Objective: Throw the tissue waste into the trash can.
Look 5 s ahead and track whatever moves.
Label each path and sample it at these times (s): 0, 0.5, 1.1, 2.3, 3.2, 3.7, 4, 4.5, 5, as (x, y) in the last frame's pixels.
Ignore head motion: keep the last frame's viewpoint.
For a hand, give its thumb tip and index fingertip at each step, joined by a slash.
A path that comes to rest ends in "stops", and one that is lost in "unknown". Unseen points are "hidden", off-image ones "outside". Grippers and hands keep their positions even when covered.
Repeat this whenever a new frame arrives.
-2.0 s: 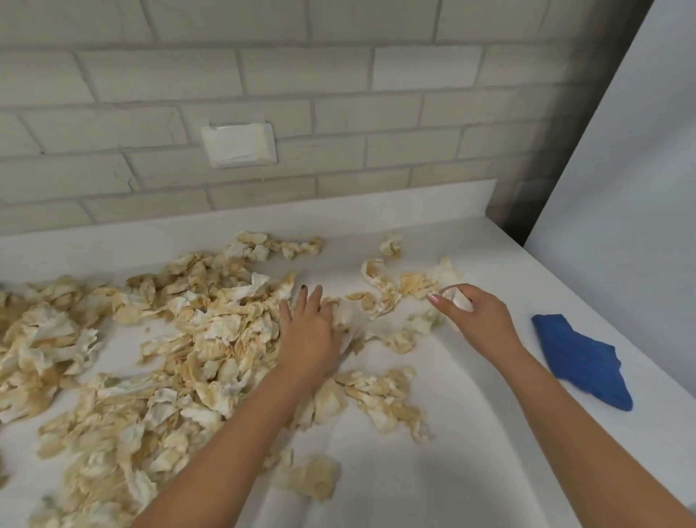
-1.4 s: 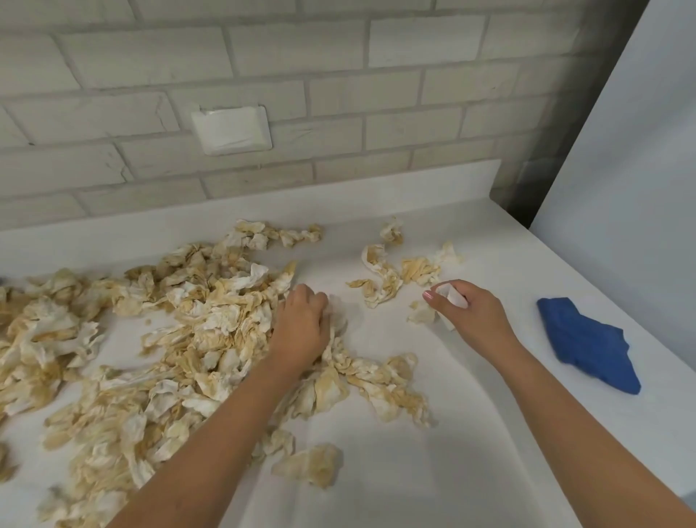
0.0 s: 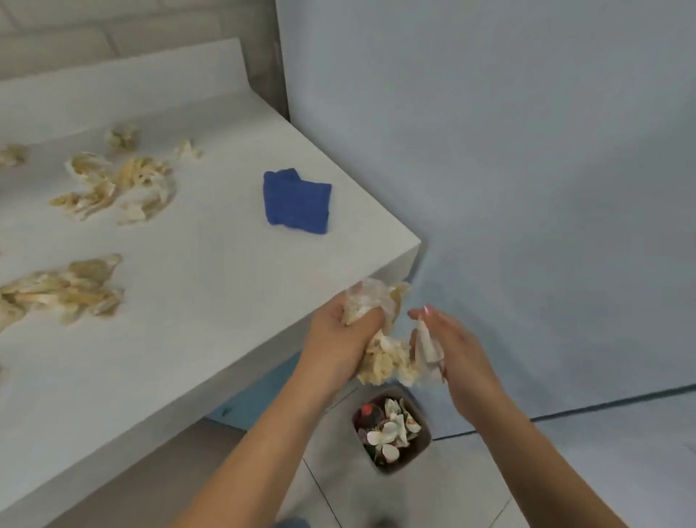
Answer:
crumpled stained tissue wad: (377, 330) (400, 425) (393, 439) (391, 436) hidden hidden hidden hidden hidden
small white tissue: (428, 348) (421, 426) (404, 430) (401, 429) hidden hidden hidden hidden hidden
twisted stained tissue clump: (67, 291) (67, 291) (67, 291) (67, 291) (67, 291) (74, 279) (64, 276) outside (120, 145)
bunch of stained tissue scraps: (117, 185) (117, 185) (117, 185) (117, 185) (117, 185) (117, 185) (110, 185) (125, 205) (160, 196)
left hand: (383, 314)/(385, 307) (401, 419)/(400, 413) (390, 455)/(386, 426) (390, 447)/(386, 435) (152, 362)/(154, 352) (88, 284)/(65, 257) (43, 291)/(53, 274) outside (133, 142)/(140, 154)
right hand: (422, 313)/(405, 320) (408, 418)/(417, 408) (415, 443)/(400, 418) (404, 424)/(395, 413) (197, 305)/(182, 288) (73, 207)/(79, 175) (61, 217)/(69, 156) (83, 203)/(92, 204) (142, 183)/(134, 165)

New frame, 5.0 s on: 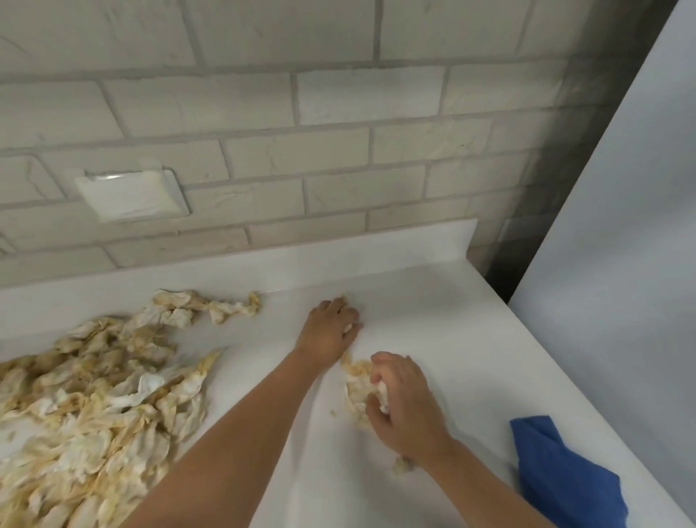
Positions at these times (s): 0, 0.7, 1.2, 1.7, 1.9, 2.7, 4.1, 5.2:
twisted stained tissue clump: (344, 321) (281, 339) (277, 388) (222, 439) (222, 459) (207, 513) outside outside
bunch of stained tissue scraps: (368, 390) (380, 403) (393, 399) (296, 406) (298, 421) (323, 406) (352, 492) outside
left hand: (359, 325)/(353, 324) (290, 341)/(283, 331) (289, 393)/(277, 387) (241, 418)/(233, 399) (242, 440)/(234, 420) (228, 479)/(220, 461) outside outside
right hand: (371, 398)/(368, 373) (349, 396)/(367, 404) (384, 407)/(387, 398) (283, 433)/(290, 386) (300, 455)/(302, 443) (332, 416)/(305, 403) outside outside

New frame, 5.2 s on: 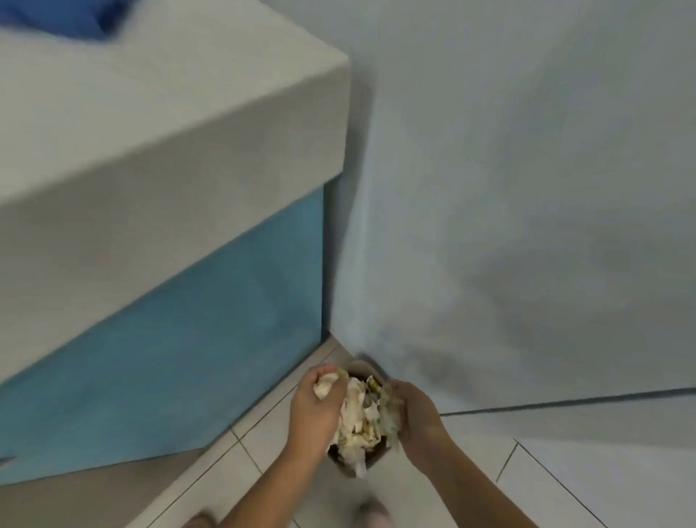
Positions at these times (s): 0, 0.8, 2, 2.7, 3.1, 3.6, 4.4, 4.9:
twisted stained tissue clump: (335, 392) (356, 431) hidden hidden hidden hidden hidden hidden
bunch of stained tissue scraps: (389, 414) (376, 424) hidden hidden hidden hidden hidden hidden
left hand: (345, 379)/(342, 371) (343, 483)/(352, 443) (156, 386)/(178, 340) unknown
right hand: (388, 387)/(374, 389) (378, 424)/(369, 417) (160, 263)/(136, 255) unknown

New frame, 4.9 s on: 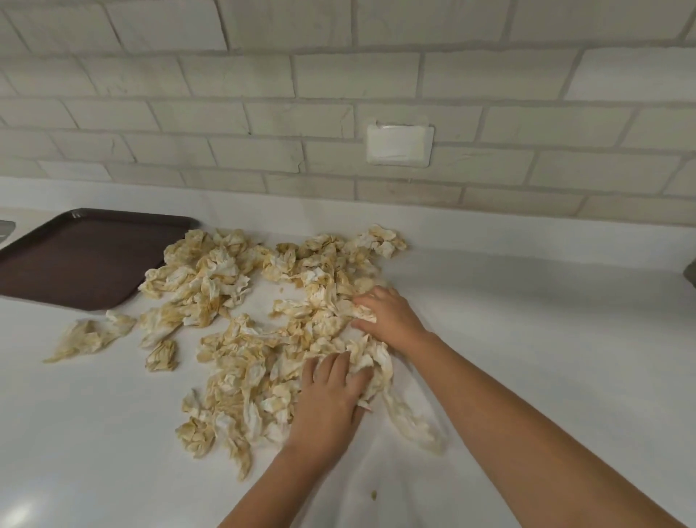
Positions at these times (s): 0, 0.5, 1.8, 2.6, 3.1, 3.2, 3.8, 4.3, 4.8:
large stained tissue bundle: (359, 354) (399, 364) (463, 432) outside outside outside outside outside outside
left hand: (359, 412)/(364, 377) (369, 364)/(368, 330) (450, 418)/(445, 401) outside outside outside outside outside outside
right hand: (351, 322)/(352, 297) (429, 313)/(431, 298) (488, 445)/(497, 446) outside outside outside outside outside outside

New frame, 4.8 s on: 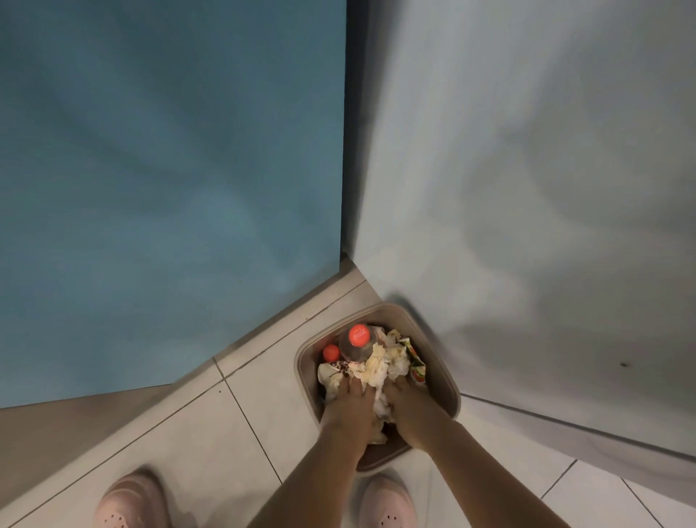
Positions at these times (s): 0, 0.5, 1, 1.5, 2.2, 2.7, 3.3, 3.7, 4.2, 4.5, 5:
large stained tissue bundle: (376, 376) (361, 427) hidden hidden hidden hidden hidden hidden hidden hidden hidden
left hand: (365, 416)/(366, 375) (329, 407)/(335, 375) unknown
right hand: (390, 399)/(377, 366) (380, 341)/(368, 354) unknown

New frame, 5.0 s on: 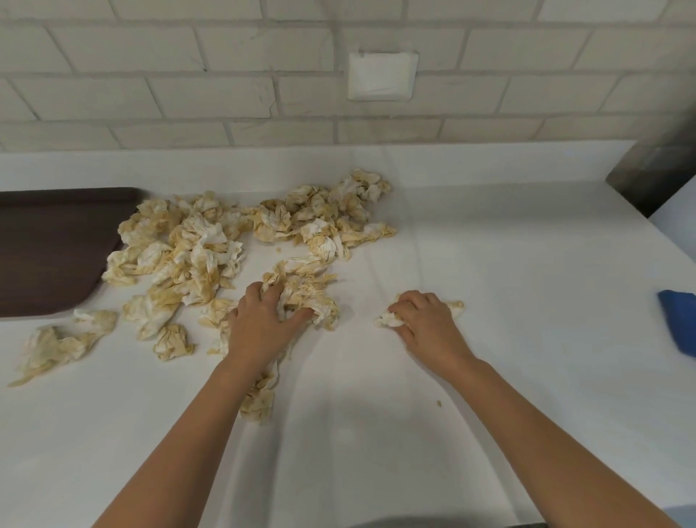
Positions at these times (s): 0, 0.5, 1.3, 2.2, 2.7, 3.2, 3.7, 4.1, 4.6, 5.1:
ragged stained tissue bunch: (288, 302) (292, 301) (292, 300) (313, 281) (299, 234) (531, 347) outside outside outside outside
small stained tissue wad: (400, 317) (395, 338) (415, 375) (404, 299) (408, 298) (580, 394) outside outside outside outside
left hand: (310, 305)/(280, 283) (310, 306)/(279, 283) (302, 293)/(281, 284) (321, 309)/(332, 291) (295, 219)/(294, 203) (505, 296)/(509, 282) outside outside outside outside
right hand: (392, 323)/(389, 314) (390, 343)/(389, 333) (420, 379)/(408, 362) (409, 307)/(403, 294) (410, 303)/(406, 290) (583, 367)/(574, 355) outside outside outside outside

